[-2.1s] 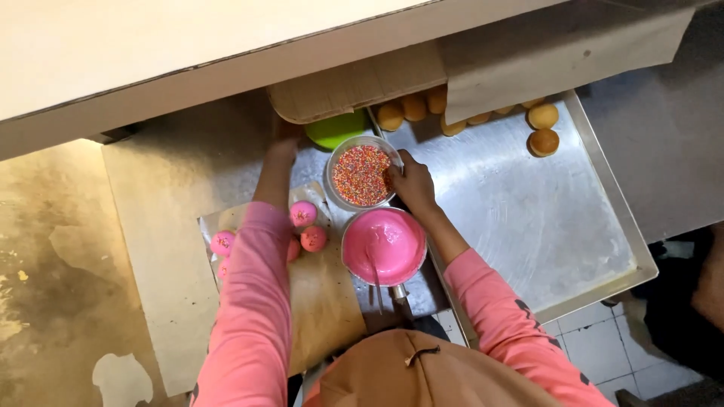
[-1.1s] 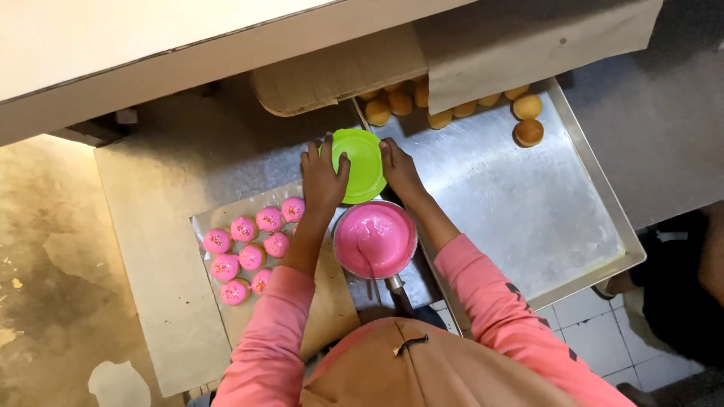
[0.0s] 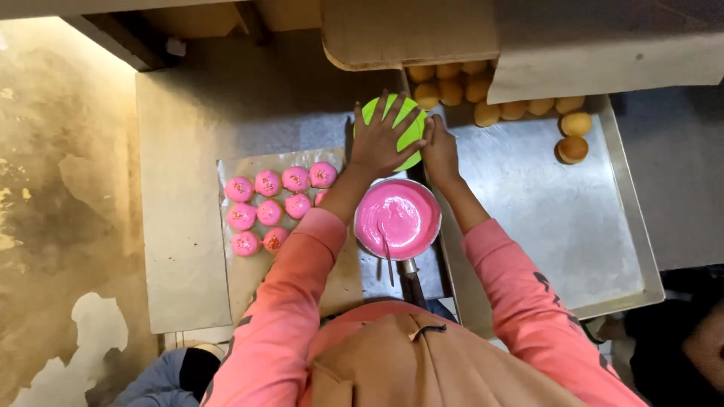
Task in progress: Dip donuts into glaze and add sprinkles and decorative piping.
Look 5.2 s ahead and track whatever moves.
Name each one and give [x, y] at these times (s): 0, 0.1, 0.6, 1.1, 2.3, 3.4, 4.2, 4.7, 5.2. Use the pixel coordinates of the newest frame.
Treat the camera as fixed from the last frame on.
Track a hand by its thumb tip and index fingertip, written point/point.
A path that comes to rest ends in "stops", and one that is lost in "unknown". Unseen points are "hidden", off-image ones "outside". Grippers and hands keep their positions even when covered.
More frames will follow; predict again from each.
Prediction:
green plastic lid: [391, 131] [392, 131] [393, 121] [411, 121] [389, 406] hidden hidden hidden hidden
clear tub of sprinkles: [391, 137] [392, 137] [390, 137] [410, 129] outside hidden hidden hidden hidden
left hand: [424, 144]/[418, 107] [425, 141]/[420, 106] [378, 106]/[382, 104] [375, 100]/[378, 88] [403, 387]/[398, 379] [293, 348]/[300, 344] [295, 344]/[304, 341] [366, 363]/[372, 358] [399, 350]/[420, 331]
right hand: [428, 118]/[426, 125] [429, 117]/[427, 121] [423, 110]/[411, 120] [442, 113]/[426, 102] outside/[400, 401] [394, 257]/[394, 252] [395, 275]/[393, 274] [426, 379]/[443, 362] [460, 378]/[440, 345]

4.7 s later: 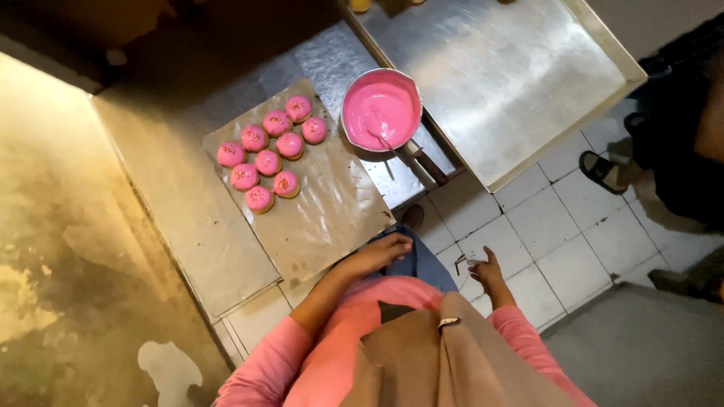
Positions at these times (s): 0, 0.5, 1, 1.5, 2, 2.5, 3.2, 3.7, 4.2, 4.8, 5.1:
saucepan of pink glaze: [381, 110] [381, 110] [380, 114] [723, 256] outside outside outside outside hidden hidden hidden
saucepan of white glaze: hidden hidden hidden hidden outside outside outside outside [528, 139] [412, 131] [395, 129]
piping bag of white icing: hidden hidden hidden outside outside outside outside outside outside [485, 109] [348, 91]
spoon with cream handle: hidden hidden hidden hidden hidden hidden outside outside [563, 169] [448, 142] hidden
left hand: [408, 247]/[413, 246] [426, 200]/[436, 167] [396, 251]/[406, 232] [473, 267]/[496, 267] [723, 362]/outside outside outside outside [477, 227]/[462, 218] [415, 201]/[398, 198] [370, 206]/[359, 193]
right hand: [475, 267]/[483, 247] [488, 189]/[460, 179] [404, 174]/[412, 174] [638, 339]/[619, 343] outside outside outside outside outside [493, 66]/[497, 84] [348, 41]/[355, 66]

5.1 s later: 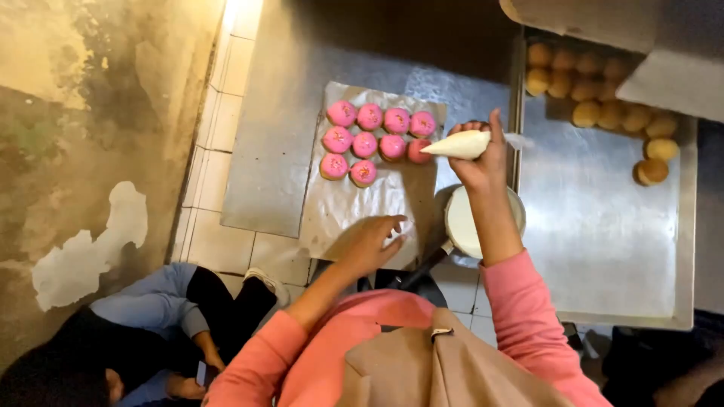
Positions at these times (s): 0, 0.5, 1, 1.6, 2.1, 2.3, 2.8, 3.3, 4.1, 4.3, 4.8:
piping bag of white icing: [464, 145] [355, 99] [356, 110] [391, 100] [407, 104] [420, 95] [427, 102] [444, 97] [459, 102] [422, 113] [373, 134]
left hand: [406, 246]/[404, 227] [273, 182]/[255, 166] stops
right hand: [501, 112]/[490, 134] [369, 54]/[360, 87] [361, 66]/[357, 100] [399, 58]/[398, 88] [415, 63]/[411, 92] [434, 53]/[431, 80] [439, 58]/[435, 86] [454, 57]/[451, 90] [471, 67]/[465, 94] [448, 68]/[434, 101] [361, 109]/[356, 126]

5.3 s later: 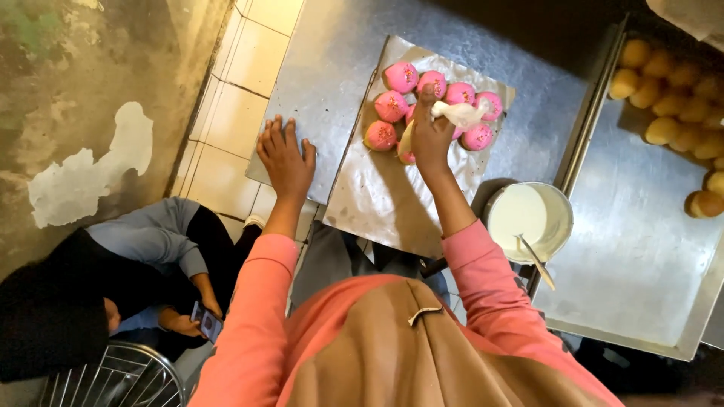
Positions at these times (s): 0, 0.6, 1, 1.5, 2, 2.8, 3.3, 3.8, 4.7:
piping bag of white icing: [428, 124] [463, 127] [596, 259] outside outside hidden hidden hidden hidden
spoon with cream handle: [535, 260] [535, 260] [535, 260] [535, 260] [538, 259] [542, 259] [559, 255] [584, 226] [585, 247]
small round donut: [704, 205] [704, 205] [704, 205] [704, 205] [704, 205] [704, 205] [704, 205] [704, 205] [680, 194]
left hand: [304, 141]/[291, 121] [305, 140]/[291, 119] [316, 115]/[306, 89] outside outside [468, 260]/[448, 258] [464, 248]/[448, 240] [463, 249]/[445, 243] [461, 257]/[443, 256]
right hand: [426, 91]/[419, 117] [468, 107]/[466, 104] [633, 253]/[619, 243] outside outside [522, 256]/[527, 266] [550, 257]/[546, 253] [563, 232]/[557, 230] [672, 200]/[690, 198]

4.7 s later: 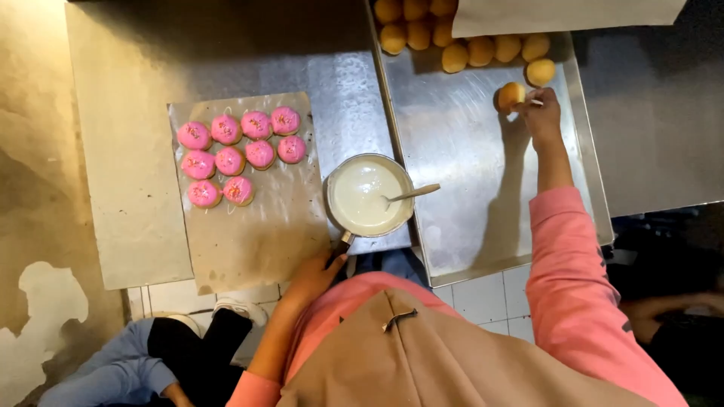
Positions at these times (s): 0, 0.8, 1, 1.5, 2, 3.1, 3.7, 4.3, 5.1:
small round donut: [510, 97] [459, 112] [381, 164] [353, 187] [373, 177] [368, 185] [373, 178] [370, 177] [378, 166]
left hand: [342, 255]/[336, 260] [300, 260]/[299, 249] [281, 250]/[282, 243] [278, 248]/[281, 241] [278, 241]/[283, 234] [276, 240]/[281, 232] [277, 238]/[282, 230] [273, 237]/[280, 228] [207, 235]/[206, 227]
right hand: [514, 105]/[527, 94] [464, 111]/[475, 104] [391, 172]/[397, 156] [360, 195]/[358, 185] [390, 177]/[393, 171] [396, 184]/[392, 173] [389, 174]/[387, 165] [396, 165]/[394, 155] [391, 170]/[386, 156]

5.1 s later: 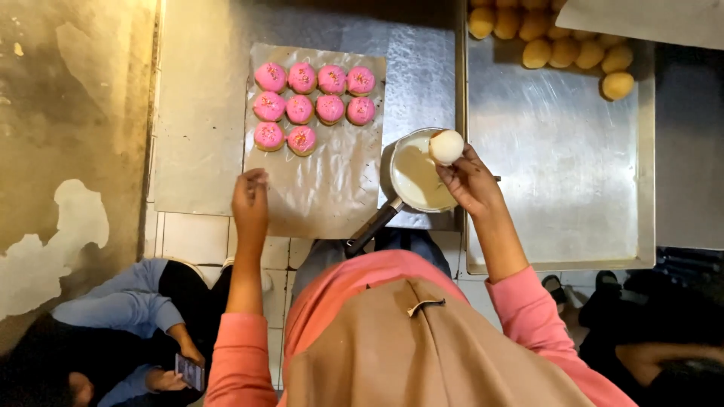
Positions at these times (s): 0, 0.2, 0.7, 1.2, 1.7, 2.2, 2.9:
small round donut: [446, 147] [389, 137] [337, 144] stops
small round donut: [481, 23] [481, 23] [481, 23] [481, 23] [481, 23] [488, 34] [485, 52]
left hand: [261, 181]/[261, 173] [220, 172]/[205, 158] stops
right hand: [453, 155]/[451, 140] [401, 150]/[401, 138] [351, 152]/[355, 146] [358, 159]/[361, 143] [398, 105]/[398, 91] [495, 35]/[500, 15] [493, 50]/[500, 42]

